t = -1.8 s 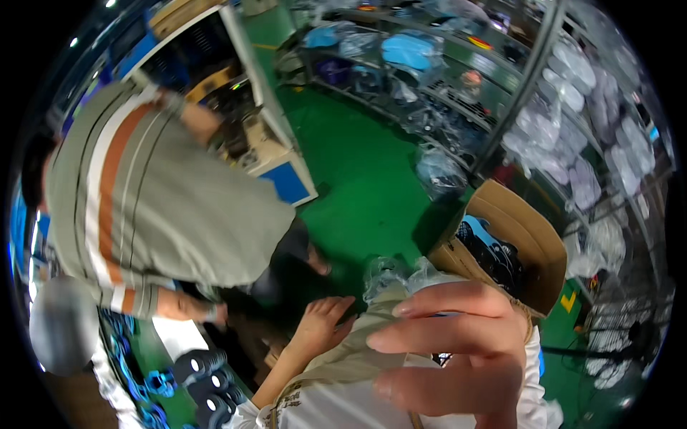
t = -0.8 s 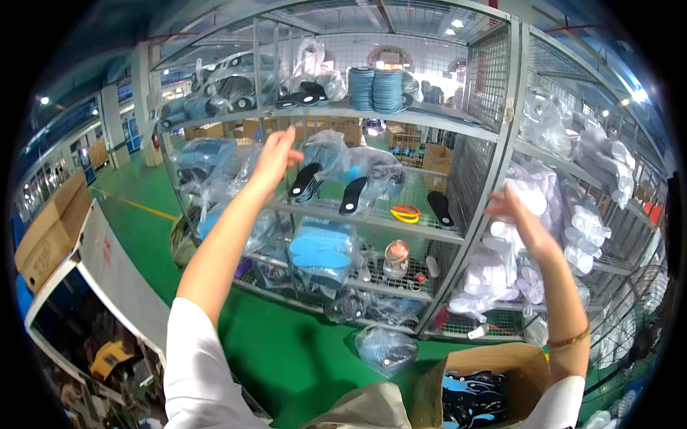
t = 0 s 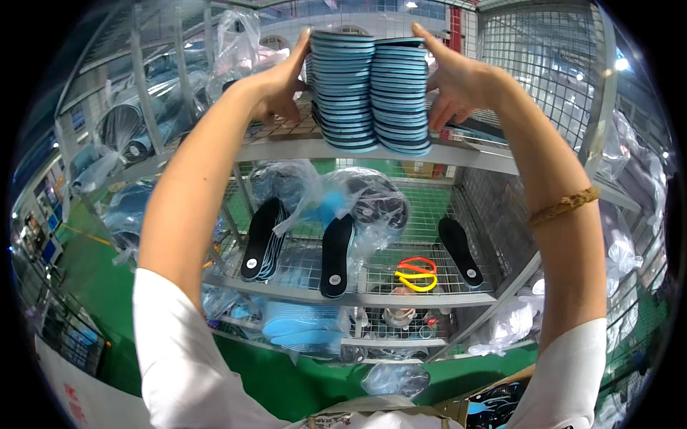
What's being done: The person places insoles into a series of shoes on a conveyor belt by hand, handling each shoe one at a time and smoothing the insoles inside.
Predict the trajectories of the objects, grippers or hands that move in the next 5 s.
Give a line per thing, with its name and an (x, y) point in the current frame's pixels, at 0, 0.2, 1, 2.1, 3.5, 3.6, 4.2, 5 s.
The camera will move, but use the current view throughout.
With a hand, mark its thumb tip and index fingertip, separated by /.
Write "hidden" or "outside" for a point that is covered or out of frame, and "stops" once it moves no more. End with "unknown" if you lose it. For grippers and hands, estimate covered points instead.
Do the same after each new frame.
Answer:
stack of black and blue insoles: (370, 93) (378, 89) (392, 98) outside hidden hidden hidden hidden
left hand: (311, 38)/(302, 67) (334, 29)/(349, 66) outside outside unknown
right hand: (409, 45)/(427, 89) (418, 33)/(419, 83) outside/(425, 25) outside unknown

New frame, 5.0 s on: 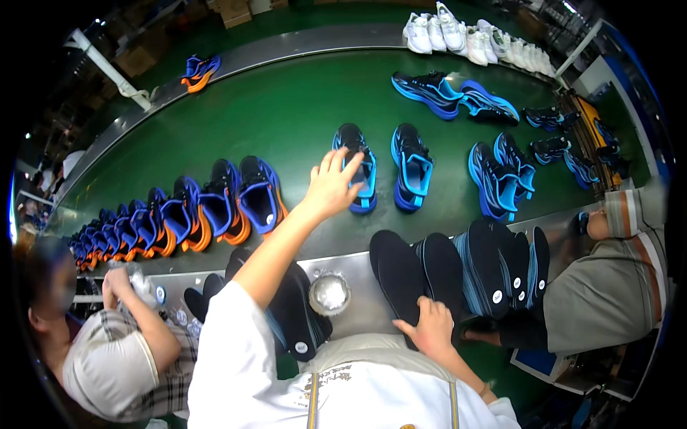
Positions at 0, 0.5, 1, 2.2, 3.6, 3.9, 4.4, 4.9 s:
black and blue sneaker: (355, 166) (367, 185) (367, 182) (365, 190) (361, 185) (357, 182) (359, 184) (363, 170)
black insole with blue underside: hidden (406, 194) (382, 191) (383, 202) (372, 200) (363, 190) (364, 189) (370, 174)
black insole with blue underside: hidden hidden hidden hidden hidden hidden (481, 268) (496, 224)
left hand: (359, 189)/(363, 162) (365, 156)/(360, 158) (368, 161)/(360, 163) (362, 165)/(354, 153) (366, 186)/(365, 168) (347, 168)/(344, 153) (347, 163)/(340, 151) (374, 148)/(373, 124)
right hand: (402, 322)/(419, 301) (422, 226)/(429, 221) (378, 200)/(383, 200) (395, 221)/(399, 222) (402, 242)/(398, 230) (405, 236)/(401, 216) (477, 292)/(489, 271) (499, 237)/(500, 234)

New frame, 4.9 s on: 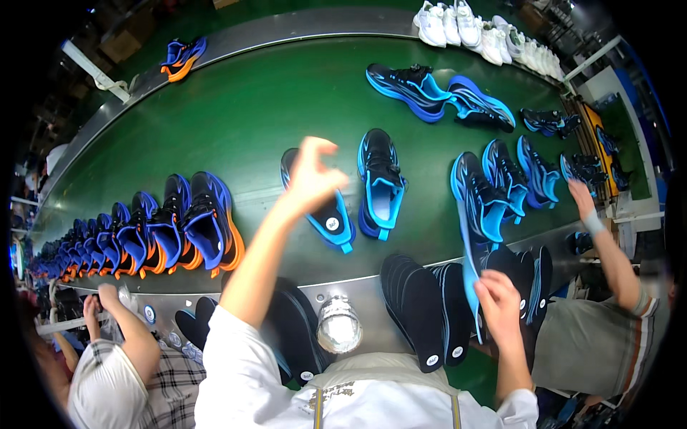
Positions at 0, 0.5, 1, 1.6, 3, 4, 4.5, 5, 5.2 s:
black and blue sneaker: (380, 183) (373, 186) (378, 190) (376, 193) (380, 203) (361, 189) stops
black and blue sneaker: (479, 196) (479, 196) (479, 196) (479, 196) (479, 196) (479, 196) (436, 188) (418, 187) (420, 186)
black insole with blue underside: (470, 270) (404, 223) (390, 201) (388, 203) (400, 213) (372, 200) stops
black insole with blue underside: hidden hidden hidden hidden hidden (442, 300) (506, 240) (456, 202) (435, 193)
left hand: (325, 174)/(324, 142) (381, 151)/(368, 157) (384, 167)/(376, 178) (381, 173)/(378, 176) (381, 208)/(377, 194) (489, 205)/(488, 176) (439, 148)/(420, 148) (425, 156)/(414, 166) (429, 157)/(415, 166)
right hand: (472, 288)/(474, 281) (390, 216)/(394, 219) (392, 211)/(393, 208) (395, 217)/(396, 214) (419, 260)/(419, 249) (444, 346)/(463, 328) (510, 268)/(519, 252) (481, 225)/(484, 224) (453, 211)/(454, 209)

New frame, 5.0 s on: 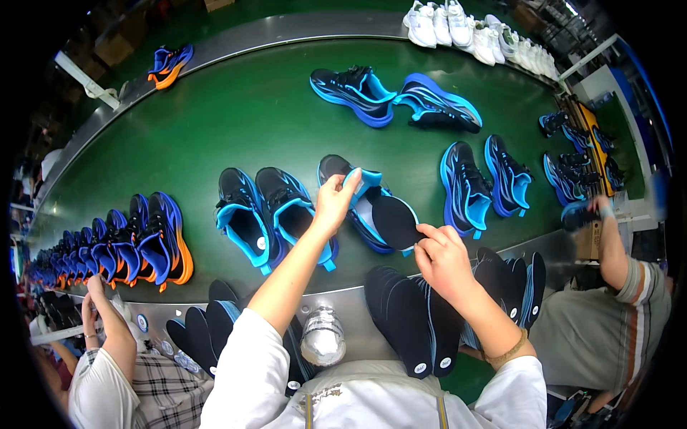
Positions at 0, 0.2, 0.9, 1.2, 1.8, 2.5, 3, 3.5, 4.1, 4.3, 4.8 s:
black and blue sneaker: (357, 204) (359, 202) (360, 203) (362, 206) (360, 206) (349, 207) (342, 209) (340, 202) stops
black and blue sneaker: (352, 95) (352, 95) (352, 95) (352, 95) (352, 95) (352, 95) (356, 94) (386, 195) stops
black and blue sneaker: (438, 103) (438, 103) (438, 103) (438, 103) (438, 103) (438, 103) (438, 103) (438, 103) (440, 104) (444, 99) (493, 125)
black insole with blue underside: (393, 221) (375, 210) (374, 211) (378, 215) (375, 214) (362, 222) (349, 224) (358, 221) stops
left hand: (358, 171)/(354, 181) (363, 171)/(356, 180) (365, 177)/(362, 182) (364, 181)/(362, 190) (359, 180)/(346, 166) (340, 200)/(334, 195) (330, 201)/(326, 194) (330, 189)/(321, 199) (379, 195)/(382, 172) (383, 178)/(372, 172) (383, 184)/(372, 176)
right hand: (419, 248)/(422, 247) (393, 230)/(395, 228) (386, 231)/(386, 228) (380, 227)/(383, 224) (384, 241)/(393, 239) (384, 265)/(382, 256) (393, 115)/(385, 104) (431, 195)/(430, 181) (420, 127)/(430, 122) (446, 117)/(451, 112) (520, 106)/(528, 106)

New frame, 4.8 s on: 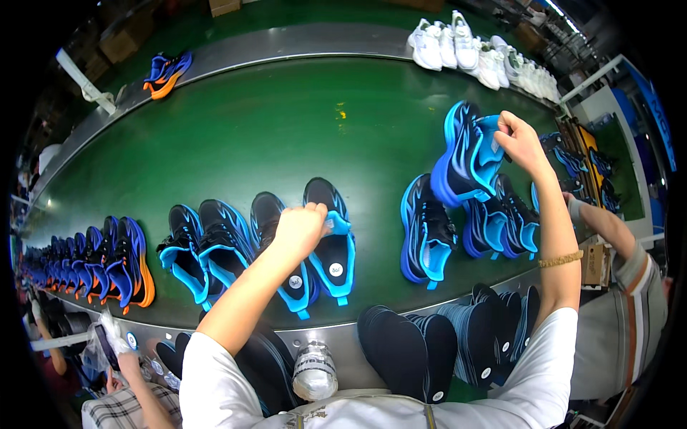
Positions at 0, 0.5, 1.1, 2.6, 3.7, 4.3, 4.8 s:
black and blue sneaker: (468, 156) (486, 224) (450, 219) (434, 211) stops
black and blue sneaker: (428, 231) (426, 220) (381, 218) (385, 228) (383, 232) (375, 224) (388, 227)
left hand: (330, 227)/(317, 218) (417, 284)/(415, 264) (388, 273)/(381, 259) (399, 204)/(386, 208) (393, 209)/(387, 217) (403, 229)/(393, 214) (392, 220)/(394, 207)
right hand: (499, 135)/(510, 134) (538, 196)/(537, 186) (478, 235)/(470, 228) (401, 251)/(402, 249) (395, 260)/(398, 261) (377, 256)/(373, 248) (410, 278)/(412, 267)

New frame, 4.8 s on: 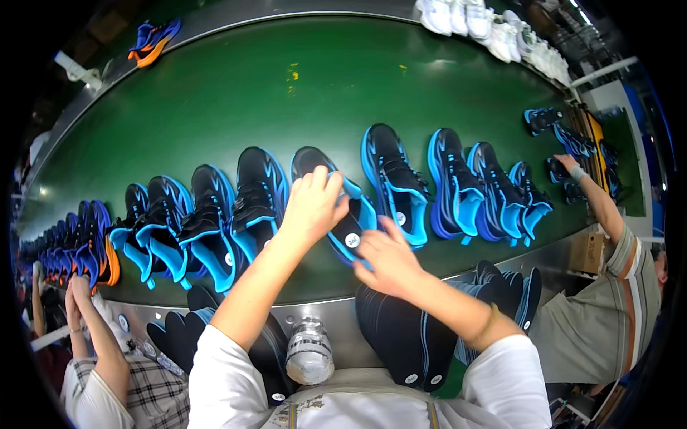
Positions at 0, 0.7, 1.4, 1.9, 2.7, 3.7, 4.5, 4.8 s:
black and blue sneaker: (334, 204) (324, 208) (336, 218) (325, 209) (334, 213) stops
black and blue sneaker: (454, 184) (454, 184) (454, 184) (454, 184) (454, 184) (449, 195) stops
black insole with blue underside: (347, 228) (332, 225) (345, 234) (331, 224) (340, 230) stops
black insole with blue underside: hidden hidden (446, 321) (450, 319) (508, 309) (452, 207) (443, 209) (442, 208)
left hand: (338, 195)/(338, 180) (313, 194)/(309, 191) (311, 221)/(330, 205) (301, 190)/(298, 172) (381, 191)/(378, 176) (465, 179)/(441, 176) (461, 177)/(442, 184) (455, 175)/(433, 165)
right hand: (356, 265)/(361, 252) (384, 312)/(387, 285) (431, 355)/(454, 330) (436, 351)/(457, 328) (512, 330)/(507, 319) (454, 220)/(456, 215) (441, 215)/(438, 214) (440, 225)/(440, 223)

